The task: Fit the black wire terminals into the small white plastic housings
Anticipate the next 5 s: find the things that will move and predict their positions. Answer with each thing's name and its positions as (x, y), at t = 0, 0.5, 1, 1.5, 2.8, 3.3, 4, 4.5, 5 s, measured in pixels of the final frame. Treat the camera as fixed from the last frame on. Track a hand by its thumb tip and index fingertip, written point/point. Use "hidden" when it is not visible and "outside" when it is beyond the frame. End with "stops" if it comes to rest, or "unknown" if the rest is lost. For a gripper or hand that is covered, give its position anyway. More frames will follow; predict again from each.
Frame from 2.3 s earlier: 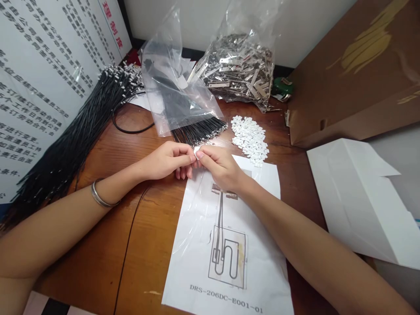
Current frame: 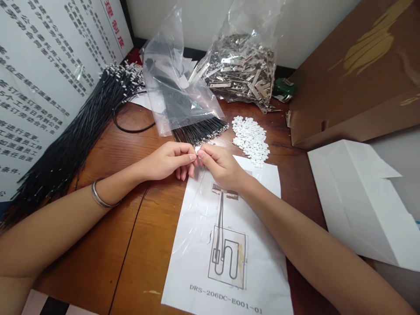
thin black wire with metal terminal: (139, 208) (139, 210) (138, 210) (139, 210) (140, 211) (141, 209) (142, 209) (148, 188) (133, 170)
left hand: (200, 158)/(195, 166) (201, 160)/(194, 167) (200, 159)/(194, 168) (201, 158)/(194, 166) (202, 157)/(195, 165) (203, 155)/(196, 163) (203, 156)/(194, 164) (188, 153)/(200, 164) (193, 134)/(188, 155)
right hand: (197, 151)/(202, 167) (197, 153)/(203, 167) (196, 154)/(203, 167) (196, 152)/(203, 167) (196, 151)/(202, 166) (200, 147)/(202, 164) (199, 155)/(205, 166) (224, 130)/(225, 141) (227, 128)/(228, 140)

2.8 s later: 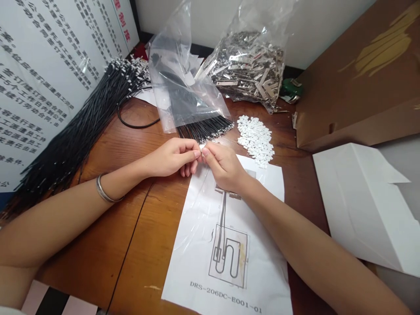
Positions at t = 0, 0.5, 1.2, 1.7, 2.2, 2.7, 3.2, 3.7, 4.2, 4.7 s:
thin black wire with metal terminal: (142, 207) (144, 205) (145, 204) (152, 184) (137, 165) (85, 148) hidden hidden hidden hidden
left hand: (207, 154)/(199, 162) (209, 153)/(200, 161) (208, 154)/(199, 162) (194, 150)/(205, 161) (200, 130)/(192, 152) (121, 95)/(137, 110) (86, 83)/(121, 89) (173, 143)/(183, 143) (177, 143)/(182, 145) (182, 138)/(183, 140)
right hand: (201, 149)/(207, 164) (205, 145)/(206, 162) (203, 153)/(209, 164) (230, 128)/(231, 139) (233, 126)/(234, 138) (220, 130)/(219, 138) (213, 134)/(214, 141) (206, 140)/(207, 147) (204, 143)/(205, 149) (204, 143)/(205, 149)

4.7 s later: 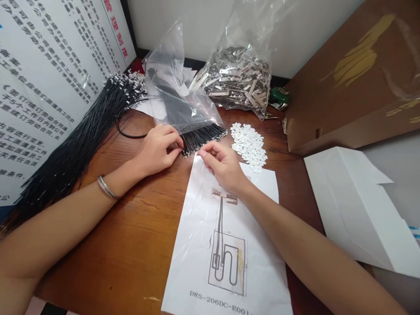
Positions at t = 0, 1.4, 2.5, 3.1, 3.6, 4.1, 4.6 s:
left hand: (179, 147)/(179, 149) (189, 154)/(187, 157) (190, 164)/(174, 162) (188, 162)/(176, 158) stops
right hand: (199, 152)/(200, 157) (192, 167)/(183, 147) (195, 162)/(185, 154) (192, 170)/(186, 171) (191, 167)/(184, 164) (191, 174)/(189, 175) (193, 165)/(187, 166)

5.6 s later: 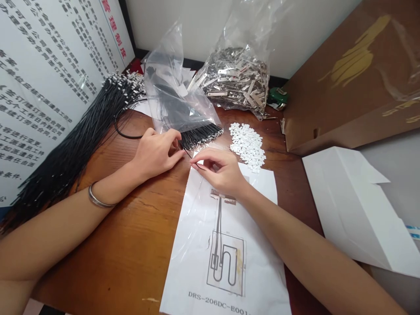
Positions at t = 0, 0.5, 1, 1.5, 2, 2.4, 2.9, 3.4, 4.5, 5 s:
thin black wire with metal terminal: (185, 151) (196, 151) (198, 150) (194, 153) (196, 167) (174, 191) (171, 192) (163, 202) (148, 230) (142, 229)
left hand: (183, 151)/(179, 144) (185, 153)/(182, 153) (187, 156)/(184, 155) (188, 155)/(185, 155) (191, 175)/(187, 178) (189, 168)/(186, 171) (190, 170)/(181, 174) (189, 168)/(185, 174) (192, 170)/(185, 176) (194, 168)/(189, 177)
right hand: (194, 164)/(190, 166) (192, 159)/(185, 158) (194, 155)/(194, 157) (200, 148)/(198, 151) (229, 128)/(223, 140) (191, 160)/(191, 165) (193, 159)/(195, 161) (194, 153)/(196, 168) (206, 144)/(196, 155) (208, 139)/(198, 151)

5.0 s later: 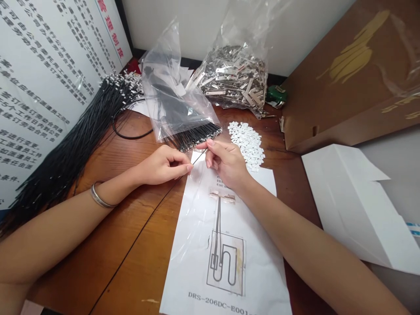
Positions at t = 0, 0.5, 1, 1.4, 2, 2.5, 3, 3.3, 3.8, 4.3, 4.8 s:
thin black wire with metal terminal: (140, 230) (136, 234) (152, 223) (151, 220) (159, 213) (165, 212) (169, 219) (171, 211) (162, 209) (170, 220) (167, 225)
left hand: (193, 168)/(188, 177) (192, 168)/(190, 174) (193, 165)/(191, 172) (194, 165)/(190, 172) (196, 168)/(192, 174) (196, 173)/(186, 180) (194, 173)/(190, 178) (195, 171)/(184, 178) (194, 170)/(181, 183) (194, 182)/(185, 184) (192, 178)/(181, 182)
right hand: (206, 138)/(197, 151) (205, 141)/(195, 149) (195, 158)/(194, 157) (192, 162)/(194, 161) (193, 161)/(196, 161) (196, 150)/(202, 155) (197, 148)/(203, 152) (201, 144)/(207, 148) (202, 142)/(207, 147) (201, 145)/(208, 150) (201, 148)/(207, 157)

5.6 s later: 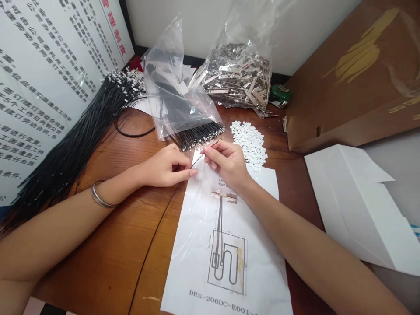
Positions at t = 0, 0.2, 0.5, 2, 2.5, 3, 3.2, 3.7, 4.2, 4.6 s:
thin black wire with metal terminal: (158, 224) (142, 222) (133, 218) (149, 228) (153, 217) (153, 216) (151, 217) (154, 218) (165, 215) (167, 212)
small white plastic housing: hidden hidden hidden hidden hidden hidden hidden (230, 141) (199, 149) (199, 150)
left hand: (197, 173)/(178, 177) (195, 169)/(176, 174) (197, 172)/(178, 178) (201, 158)/(194, 178) (201, 157)/(199, 175) (201, 158)/(205, 163) (201, 159)/(204, 163) (201, 156)/(202, 160) (203, 152)/(199, 156) (205, 152)/(198, 159)
right hand: (202, 147)/(205, 157) (203, 148)/(204, 156) (196, 156)/(200, 164) (198, 152)/(187, 149) (202, 148)/(191, 146) (237, 146)/(236, 148) (236, 146)/(235, 148) (230, 146)/(228, 147) (198, 148)/(199, 150) (200, 151)/(198, 153)

